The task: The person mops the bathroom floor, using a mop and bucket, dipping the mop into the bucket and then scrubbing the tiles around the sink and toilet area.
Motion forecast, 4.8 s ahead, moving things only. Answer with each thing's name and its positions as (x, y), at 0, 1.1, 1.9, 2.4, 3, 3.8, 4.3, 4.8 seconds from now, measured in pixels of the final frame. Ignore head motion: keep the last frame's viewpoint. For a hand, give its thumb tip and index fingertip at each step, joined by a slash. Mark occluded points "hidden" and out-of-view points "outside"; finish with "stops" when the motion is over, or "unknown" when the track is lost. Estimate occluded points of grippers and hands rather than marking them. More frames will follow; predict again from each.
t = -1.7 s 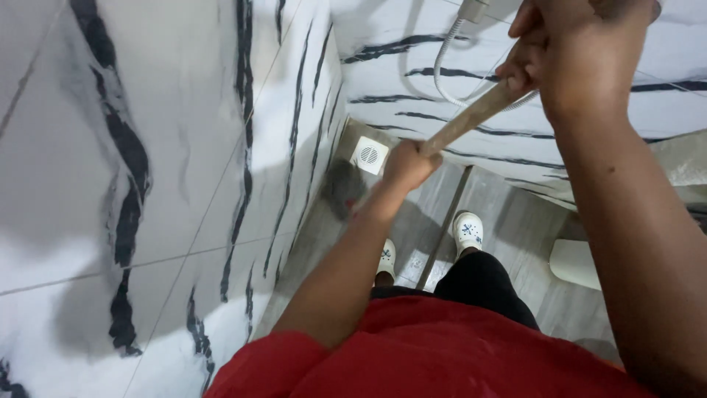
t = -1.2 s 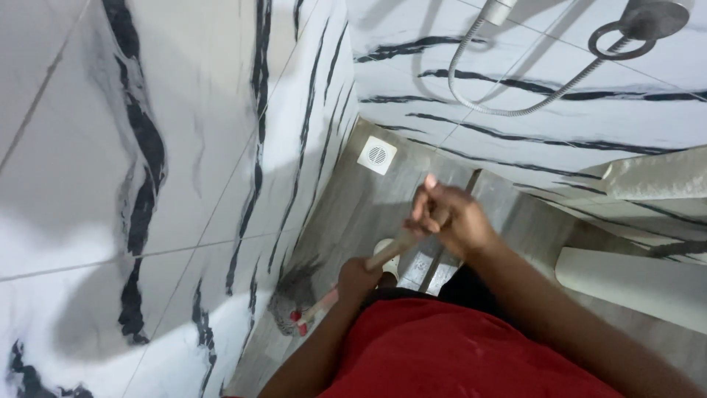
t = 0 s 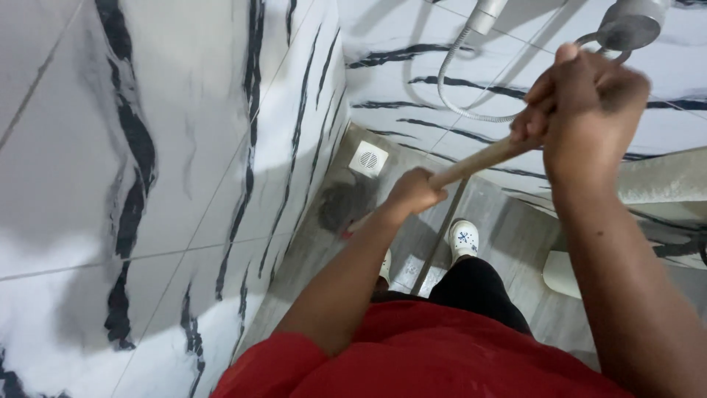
string mop with wooden handle: (445, 177) (415, 187) (449, 182) (390, 244) (426, 179) (402, 231) (386, 228) (439, 171)
left hand: (444, 194)/(436, 189) (422, 181)/(419, 181) (444, 198)/(433, 194) (389, 248)/(386, 249) (432, 169)/(427, 172) (402, 245)/(392, 242) (388, 237)/(385, 230) (449, 160)/(438, 168)
right hand: (565, 49)/(534, 109) (457, 163)/(467, 210) (579, 71)/(546, 114) (444, 170)/(447, 203) (471, 164)/(478, 211) (466, 139)/(456, 171) (432, 169)/(443, 207) (488, 146)/(482, 197)

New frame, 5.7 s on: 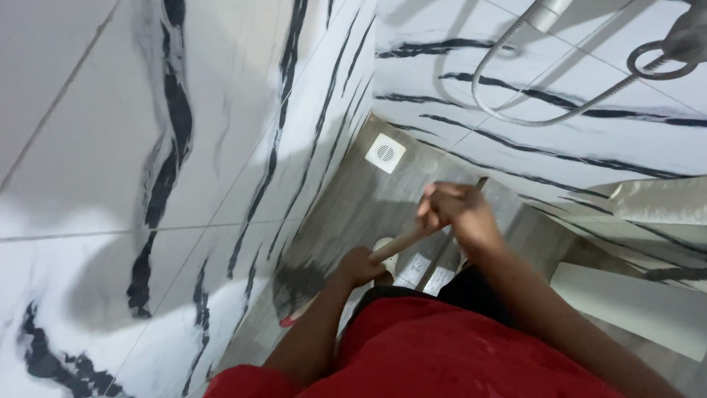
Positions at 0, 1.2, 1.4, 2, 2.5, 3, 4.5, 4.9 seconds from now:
string mop with wooden handle: (386, 252) (472, 158) (457, 193) (379, 265) (459, 189) (486, 170) (478, 172) (496, 188)
left hand: (386, 266)/(375, 264) (470, 167)/(466, 163) (452, 203)/(440, 201) (381, 268)/(376, 267) (457, 186)/(454, 182) (477, 180)/(465, 179) (476, 166)/(468, 168) (479, 196)/(471, 197)
right hand: (436, 183)/(429, 209) (588, 79)/(557, 131) (588, 89)/(554, 136) (417, 228)/(422, 258) (535, 197)/(519, 231) (631, 101)/(575, 148) (574, 163)/(536, 209) outside/(630, 161)

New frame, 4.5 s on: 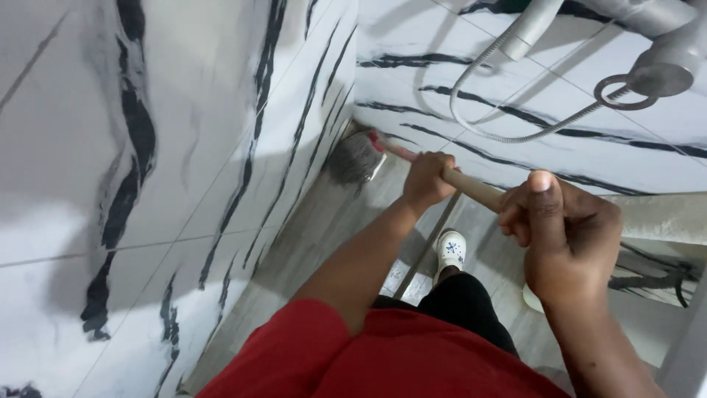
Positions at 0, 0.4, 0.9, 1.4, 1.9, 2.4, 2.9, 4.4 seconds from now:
string mop with wooden handle: (457, 179) (475, 195) (390, 284) (460, 312) (553, 296) (532, 326) (483, 388) (456, 365)
left hand: (457, 175)/(449, 176) (460, 204)/(453, 204) (386, 288)/(383, 286) (444, 298)/(439, 296) (523, 255)/(513, 257) (496, 308)/(487, 298) (454, 347)/(450, 343) (422, 346)/(410, 342)
right hand: (544, 168)/(510, 213) (672, 123)/(596, 170) (472, 222)/(455, 256) (568, 341)/(555, 384) outside outside outside (570, 359)/outside

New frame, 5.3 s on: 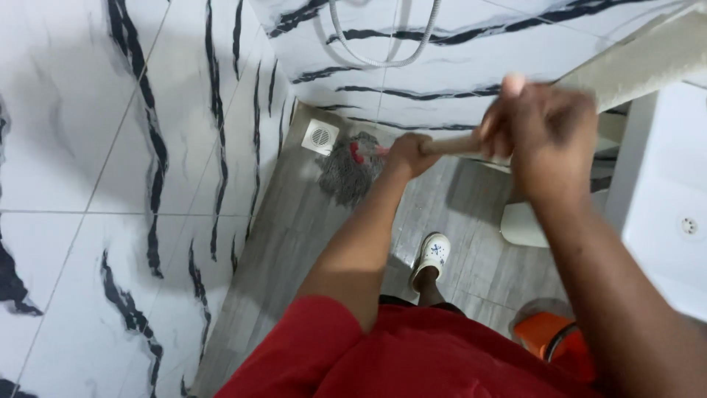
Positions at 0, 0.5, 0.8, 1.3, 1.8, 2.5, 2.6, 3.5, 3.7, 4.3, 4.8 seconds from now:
string mop with wooden handle: (437, 147) (410, 201) (382, 244) (414, 181) (450, 161) (390, 237) (386, 229) (454, 164) (446, 178) (391, 243) (400, 160)
left hand: (442, 151)/(432, 148) (406, 216)/(395, 218) (380, 254)/(368, 263) (417, 179)/(415, 177) (440, 168)/(433, 167) (378, 243)/(371, 249) (380, 232)/(375, 236) (441, 176)/(434, 171) (429, 199)/(416, 195) (377, 246)/(371, 252) (440, 172)/(432, 160)
right hand: (507, 75)/(495, 131) (476, 80)/(460, 116) (414, 162)/(416, 189) (473, 103)/(462, 139) (580, 26)/(553, 76) (417, 165)/(424, 193) (419, 165)/(430, 196) (568, 71)/(544, 124) (563, 58)/(538, 101) (420, 179)/(430, 217) (459, 170)/(470, 206)

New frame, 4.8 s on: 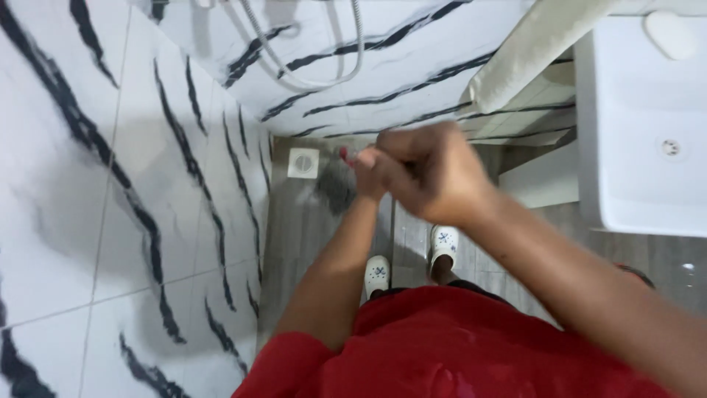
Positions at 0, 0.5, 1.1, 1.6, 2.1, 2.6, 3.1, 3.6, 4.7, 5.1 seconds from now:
string mop with wooden handle: (347, 157) (400, 129) (379, 251) (391, 177) (411, 155) (388, 226) (371, 234) (343, 188) (384, 225) (375, 190)
left hand: (401, 156)/(392, 147) (408, 143)/(395, 150) (383, 266)/(374, 272) (396, 178)/(393, 177) (417, 162)/(409, 164) (392, 245)/(383, 248) (384, 227)/(379, 229) (388, 164)/(393, 150) (388, 227)/(383, 234) (388, 179)/(386, 178)
right hand: (364, 152)/(390, 180) outside/(413, 39) (373, 174)/(390, 203) (395, 131)/(425, 168) (436, 65)/(434, 118) (394, 118)/(402, 159) (342, 199)/(384, 236) (360, 158)/(377, 187) (368, 147)/(399, 188) (369, 177)/(388, 209)

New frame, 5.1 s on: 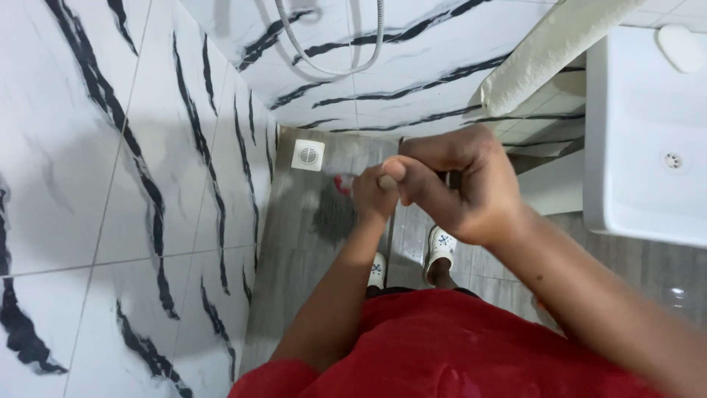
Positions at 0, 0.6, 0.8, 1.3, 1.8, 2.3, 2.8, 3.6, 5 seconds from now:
string mop with wooden handle: (388, 182) (406, 163) (394, 205) (379, 216) (408, 162) (402, 183) (374, 255) (427, 164) (400, 184)
left hand: (397, 176)/(394, 174) (408, 185)/(398, 184) (397, 225)/(388, 227) (382, 227)/(377, 230) (418, 158)/(412, 165) (404, 203)/(393, 200) (377, 272)/(369, 276) (426, 170)/(421, 172) (410, 187)/(406, 183)
right hand: (393, 162)/(408, 196) (452, 4)/(445, 65) (424, 72)/(422, 114) (384, 132)/(399, 176) (425, 123)/(431, 165) (442, 49)/(436, 99) (383, 167)/(391, 197) (483, 69)/(476, 126) (411, 149)/(425, 185)

